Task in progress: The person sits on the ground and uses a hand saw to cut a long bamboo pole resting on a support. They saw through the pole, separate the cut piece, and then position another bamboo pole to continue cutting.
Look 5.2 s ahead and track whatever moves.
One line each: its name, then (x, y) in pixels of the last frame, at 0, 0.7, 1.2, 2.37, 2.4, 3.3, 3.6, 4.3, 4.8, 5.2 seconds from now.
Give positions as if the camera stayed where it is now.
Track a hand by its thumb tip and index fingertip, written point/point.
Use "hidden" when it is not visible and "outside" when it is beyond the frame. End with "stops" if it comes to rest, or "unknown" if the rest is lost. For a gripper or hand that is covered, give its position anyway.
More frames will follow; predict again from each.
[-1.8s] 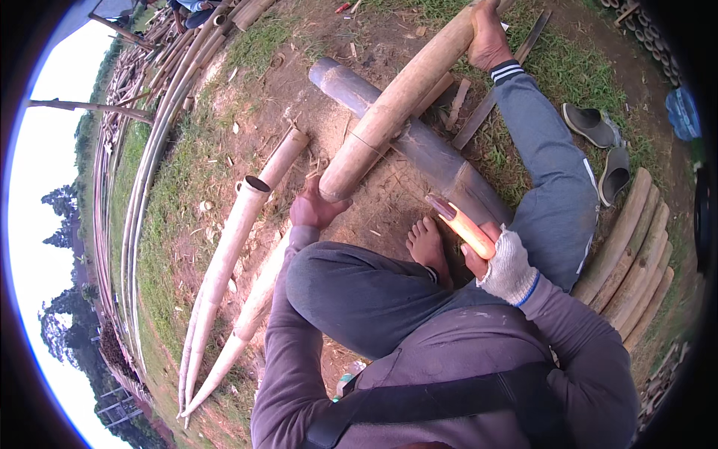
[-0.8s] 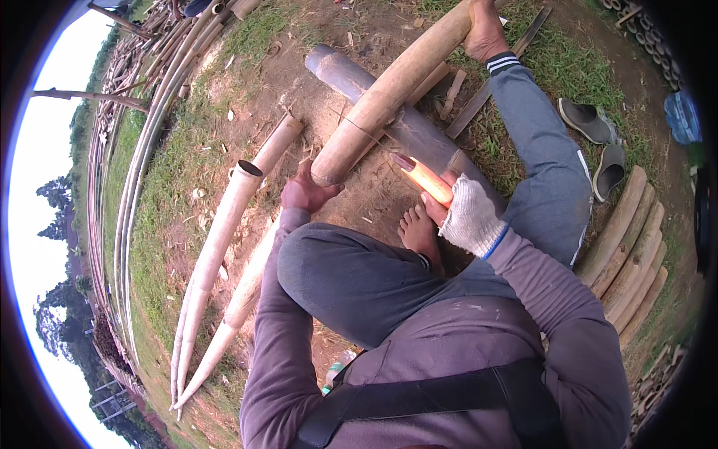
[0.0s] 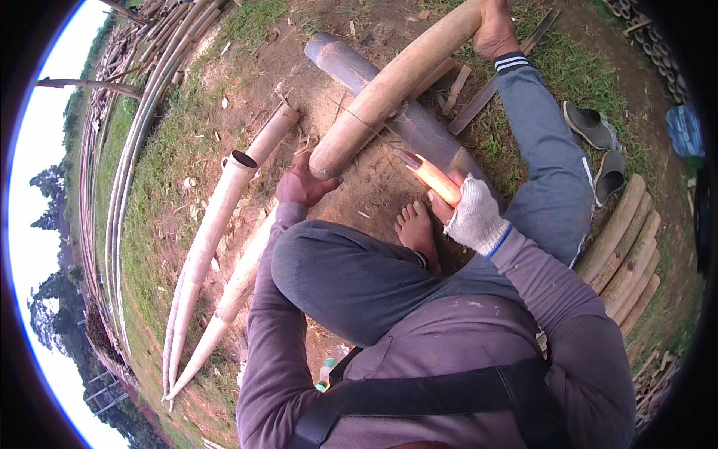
hand saw with orange handle: (406, 157) (362, 112) (361, 113) (390, 151) (405, 166) (368, 116) (434, 181) (383, 135) (415, 178) (416, 183)
long tapering bamboo pole: (249, 265) (249, 264) (248, 267) (248, 273) (251, 274) (249, 267) (252, 271) (251, 274) (404, 187) (404, 187)
short thick bamboo section: (424, 56) (424, 56) (424, 56) (424, 56) (424, 56) (424, 56) (424, 56) (424, 56) (424, 56) (451, 45)
left hand: (341, 181)/(306, 152) (341, 175)/(307, 147) (339, 178)/(303, 149) (335, 185)/(301, 155) (334, 187)/(299, 158) (335, 175)/(298, 145) (333, 181)/(296, 151) (337, 182)/(304, 147) (364, 184)/(333, 166) (371, 120)/(332, 85)
right hand: (431, 193)/(445, 185) (373, 136)/(393, 132) (376, 141)/(395, 135) (416, 187)/(430, 182) (433, 207)/(445, 201) (394, 153)/(413, 148) (455, 227)/(467, 214) (401, 166)/(416, 159) (451, 224)/(462, 199) (457, 212)/(465, 193)

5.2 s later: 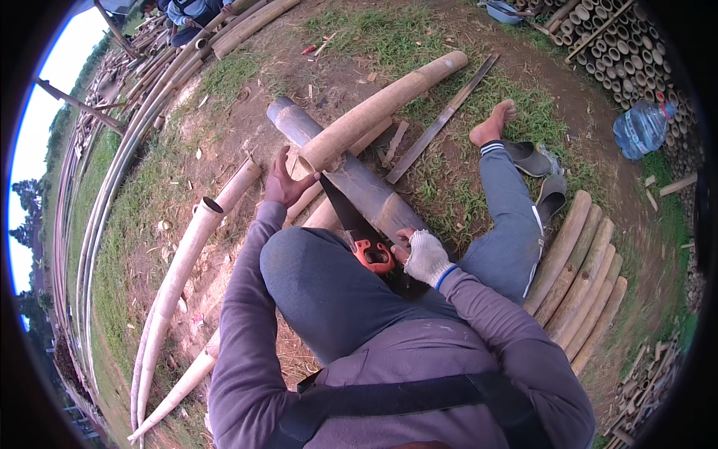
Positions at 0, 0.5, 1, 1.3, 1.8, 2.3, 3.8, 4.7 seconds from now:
short thick bamboo section: (381, 106) (438, 109) (556, 209) (598, 306) (583, 344) (605, 299) stops
left hand: (316, 176)/(286, 146) (387, 170)/(378, 174) (397, 193)/(395, 167) (363, 177)/(365, 151) (376, 178)/(378, 150) (361, 171)/(357, 146) (331, 177)/(320, 165) (311, 179)/(301, 161)
right hand: (392, 251)/(401, 235) (424, 116)/(395, 121) (549, 212)/(525, 209) (560, 339)/(583, 340) (525, 397)/(534, 403) (525, 241)/(541, 225) (497, 194)/(507, 184) (484, 211)/(505, 203)

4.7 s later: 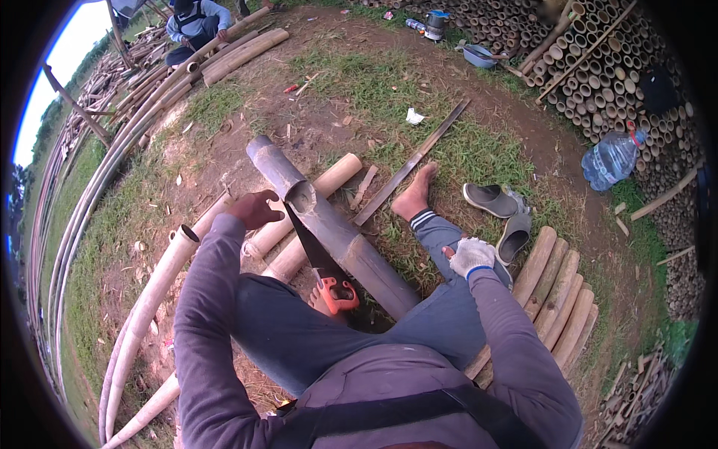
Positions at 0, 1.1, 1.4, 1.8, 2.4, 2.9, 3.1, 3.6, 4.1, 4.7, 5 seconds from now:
left hand: (283, 216)/(275, 199) (276, 230)/(267, 217) (273, 231)/(264, 220) (279, 227)/(269, 214) (282, 227)/(272, 213) (284, 226)/(273, 212) (276, 238)/(266, 223) (282, 231)/(272, 217) (287, 224)/(276, 212) (285, 224)/(274, 214) (282, 227)/(271, 214)

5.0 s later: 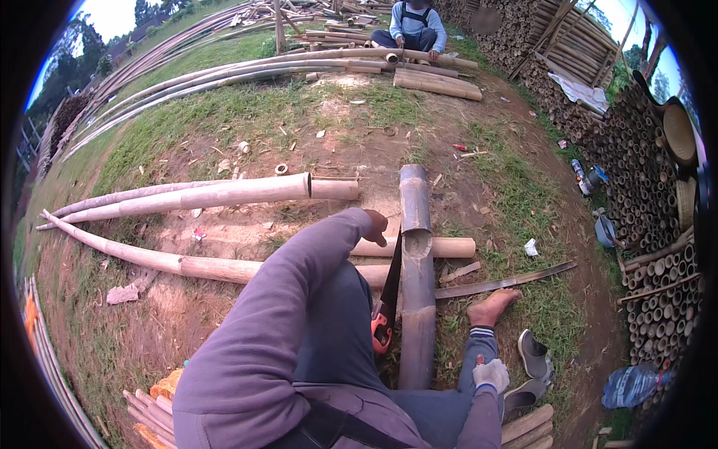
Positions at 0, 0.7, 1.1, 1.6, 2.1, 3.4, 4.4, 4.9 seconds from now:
hand saw with orange handle: (390, 292) (390, 292) (390, 292) (390, 292) (388, 296) (522, 328) stops
long tapering bamboo pole: (219, 269) (219, 269) (219, 269) (219, 269) (236, 268) (431, 251) (256, 241) (263, 238)
left hand: (382, 249)/(380, 231) (379, 247)/(377, 228) (376, 245)/(373, 227) (341, 174)/(331, 165) (310, 285)/(308, 262) (477, 230)/(479, 199) (304, 245)/(314, 221) (332, 256)/(337, 218)
right hand: (481, 358)/(493, 368) (480, 358)/(491, 368) (480, 357)/(492, 367) (477, 355)/(489, 365) (356, 333)/(367, 338) (492, 358)/(502, 363) (468, 366)/(495, 356) (469, 356)/(483, 355)

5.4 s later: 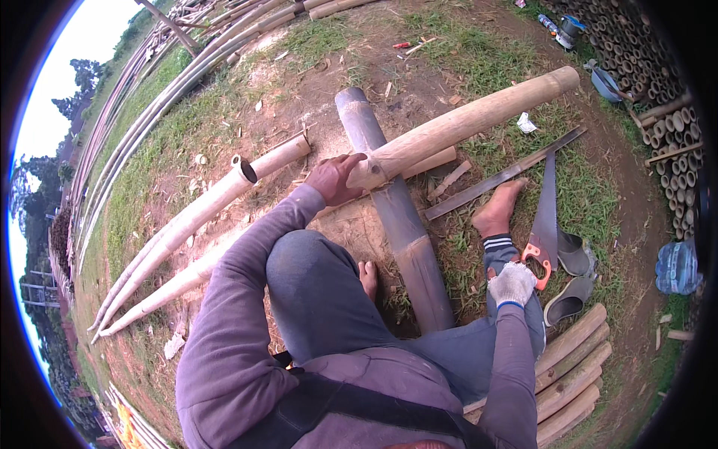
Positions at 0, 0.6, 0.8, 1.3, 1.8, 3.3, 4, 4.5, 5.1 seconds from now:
long tapering bamboo pole: (219, 256) (224, 254) (224, 254) (224, 254) (224, 254) (301, 223) (316, 206) (319, 203) (327, 205)
thin flat bamboo strip: (509, 173) (509, 173) (509, 173) (509, 173) (509, 173) (499, 164) (482, 91) (486, 93) (492, 97)
left hand: (360, 191)/(363, 157) (263, 236)/(253, 225) (203, 220)/(196, 213) (424, 197)/(433, 171) (390, 212)/(400, 189) (377, 204)/(387, 170) (392, 160)/(381, 138) (403, 147)/(395, 121) (422, 145)/(413, 120)
right hand: (493, 272)/(509, 273) (495, 270)/(515, 269) (496, 272)/(515, 269) (512, 298)/(535, 297) (511, 290)/(532, 295) (442, 194)/(441, 195) (483, 275)/(502, 269) (487, 266)/(502, 267) (486, 267)/(502, 269)

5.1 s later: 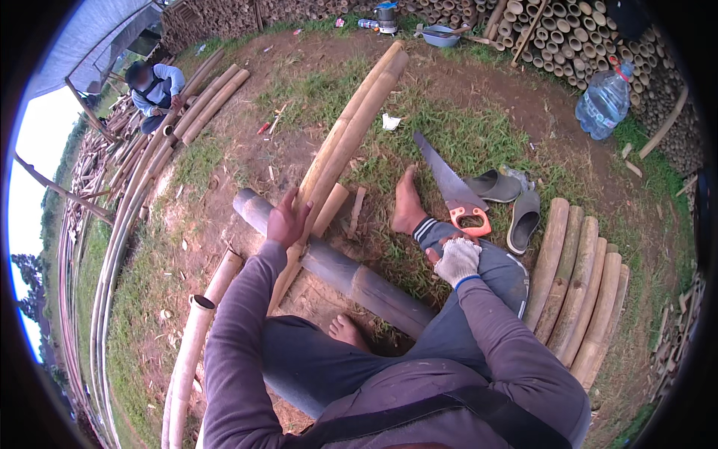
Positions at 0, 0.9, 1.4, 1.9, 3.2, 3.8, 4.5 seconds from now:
hand saw with orange handle: (453, 189) (447, 184) (454, 177) (399, 288) (310, 265) (301, 262) (352, 302)
long tapering bamboo pole: (278, 294) (269, 309) (280, 290) (289, 277) (277, 294) (281, 289) (270, 303)
thin flat bamboo strip: (340, 127) (318, 158) (327, 145) (323, 155) (313, 181) (309, 181) (324, 162)
left hand: (310, 203)/(294, 188) (302, 207)/(292, 203) (306, 207)/(294, 198) (310, 203)/(294, 199) (307, 201)/(294, 198) (305, 206)/(290, 203) (313, 189)/(300, 181)
right hand: (430, 254)/(445, 244) (462, 223)/(471, 216) (471, 211)/(473, 206) (471, 336)/(481, 321) (335, 305)/(346, 295) (334, 296)/(345, 288) (403, 355)/(403, 337)

